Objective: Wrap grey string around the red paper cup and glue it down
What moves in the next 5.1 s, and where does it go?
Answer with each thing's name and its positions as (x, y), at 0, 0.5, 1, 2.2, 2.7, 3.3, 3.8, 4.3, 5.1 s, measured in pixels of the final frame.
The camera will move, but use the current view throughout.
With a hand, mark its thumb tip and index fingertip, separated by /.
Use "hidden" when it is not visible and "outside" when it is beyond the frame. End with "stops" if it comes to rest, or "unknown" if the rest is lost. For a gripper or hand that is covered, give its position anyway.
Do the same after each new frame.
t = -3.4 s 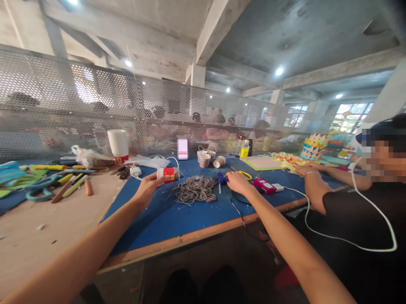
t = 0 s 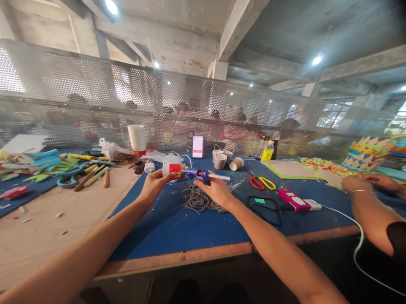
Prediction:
blue hot glue gun: (200, 175) (200, 175) (200, 176) (202, 174) (202, 174) (203, 173) (205, 172) (221, 166) (240, 184)
right hand: (195, 182)/(200, 180) (195, 182)/(199, 179) (195, 183)/(199, 180) (196, 181)/(200, 178) (197, 180)/(201, 178) (198, 179)/(202, 178) (198, 178)/(201, 179) (219, 174)/(220, 172) (245, 189)/(244, 182)

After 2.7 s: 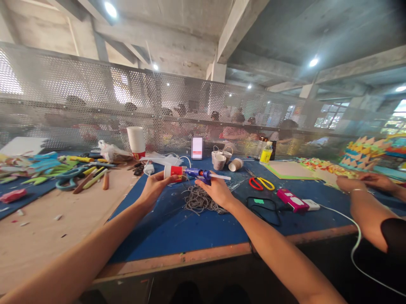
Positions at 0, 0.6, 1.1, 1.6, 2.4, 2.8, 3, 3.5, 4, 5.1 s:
red paper cup: (176, 173) (176, 173) (177, 173) (174, 173) (176, 175) (178, 174) (177, 175) (183, 179) (185, 181) (185, 182)
blue hot glue gun: (202, 175) (202, 174) (204, 173) (221, 167) (239, 185) stops
left hand: (178, 176)/(180, 174) (178, 176)/(180, 174) (178, 177)/(180, 174) (176, 177)/(177, 174) (177, 178)/(178, 176) (179, 177)/(180, 175) (178, 177)/(180, 175) (185, 183)/(187, 181) (187, 187)/(189, 186) (187, 185)/(188, 184)
right hand: (196, 181)/(200, 179) (197, 180)/(201, 179) (197, 179)/(200, 180) (218, 175)/(219, 173) (244, 190)/(244, 183) (194, 186)/(198, 177) (188, 185)/(189, 181) (195, 175)/(195, 177) (193, 175)/(194, 178) (198, 172)/(200, 175)

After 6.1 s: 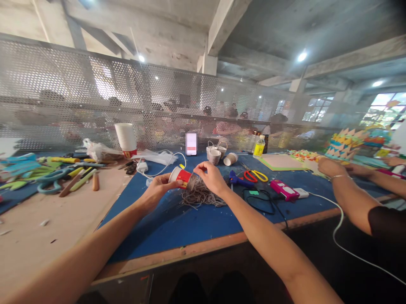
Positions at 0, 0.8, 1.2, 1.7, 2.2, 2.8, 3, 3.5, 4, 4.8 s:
right hand: (194, 170)/(196, 171) (194, 172)/(195, 175) (194, 172)/(195, 175) (193, 174)/(196, 176) (193, 175)/(195, 178) stops

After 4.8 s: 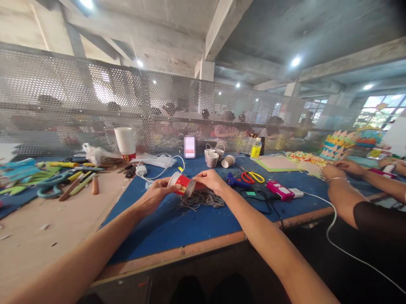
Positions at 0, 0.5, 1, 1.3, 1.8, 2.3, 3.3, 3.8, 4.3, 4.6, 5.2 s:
red paper cup: (181, 183) (182, 183) (182, 181) (181, 178) (179, 176) (177, 177) (180, 179) (174, 175) (173, 175) (173, 176) (171, 173)
blue hot glue gun: (235, 181) (235, 181) (235, 181) (235, 181) (235, 181) (235, 181) (235, 181) (235, 181) (235, 181) (234, 180) (237, 168)
grey string: (200, 198) (201, 199) (201, 198) (201, 196) (200, 194) (199, 191) (201, 188) (198, 190) (196, 185) stops
left hand: (182, 187)/(185, 185) (182, 187)/(185, 186) (181, 187)/(184, 184) (179, 183)/(183, 180) (180, 184)/(181, 178) (177, 179)/(180, 177) (180, 181)/(182, 181) (174, 177)/(175, 175) stops
right hand: (189, 178)/(193, 180) (189, 177)/(194, 181) (190, 175)/(194, 178) (196, 169)/(195, 174) (190, 173)/(189, 173) (189, 178)/(187, 172) (187, 178)/(188, 178) (186, 180)/(187, 184) (227, 167)/(225, 165) (241, 180)/(240, 179) (236, 172)/(237, 166)

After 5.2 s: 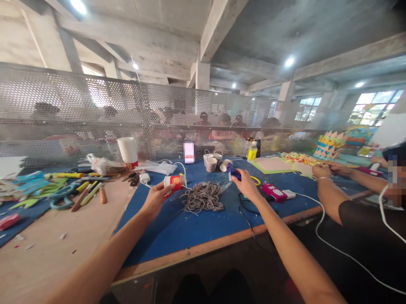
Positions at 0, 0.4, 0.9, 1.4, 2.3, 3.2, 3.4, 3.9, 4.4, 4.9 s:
blue hot glue gun: (234, 173) (208, 165) (195, 182) (194, 183) stops
right hand: (234, 177)/(235, 171) (201, 169)/(201, 170) (191, 187)/(195, 188) (190, 189)/(196, 190) stops

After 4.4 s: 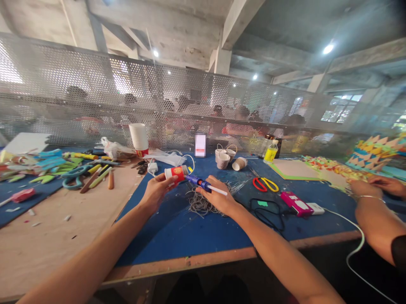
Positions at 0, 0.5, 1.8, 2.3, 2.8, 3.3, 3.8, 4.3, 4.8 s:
red paper cup: (176, 175) (176, 175) (180, 176) (180, 177) (180, 177) (182, 179) (181, 178) (184, 182) (187, 186)
blue hot glue gun: (201, 182) (201, 182) (203, 180) (212, 174) (237, 177) (240, 185) (242, 190) stops
grey string: (202, 203) (202, 203) (202, 203) (202, 203) (202, 203) (202, 203) (200, 212) stops
left hand: (178, 176)/(177, 174) (178, 176)/(178, 174) (182, 179)/(181, 175) (182, 179)/(181, 176) (180, 179)/(179, 176) (183, 182)/(182, 178) (182, 181)/(181, 177) (185, 184)/(185, 180) (188, 187)/(188, 185)
right hand: (197, 190)/(204, 190) (197, 190)/(204, 191) (198, 187)/(205, 187) (206, 178)/(210, 177) (240, 183)/(242, 176) (245, 190)/(245, 183) (189, 193)/(195, 184) (196, 180)/(195, 181) (196, 178)/(198, 180)

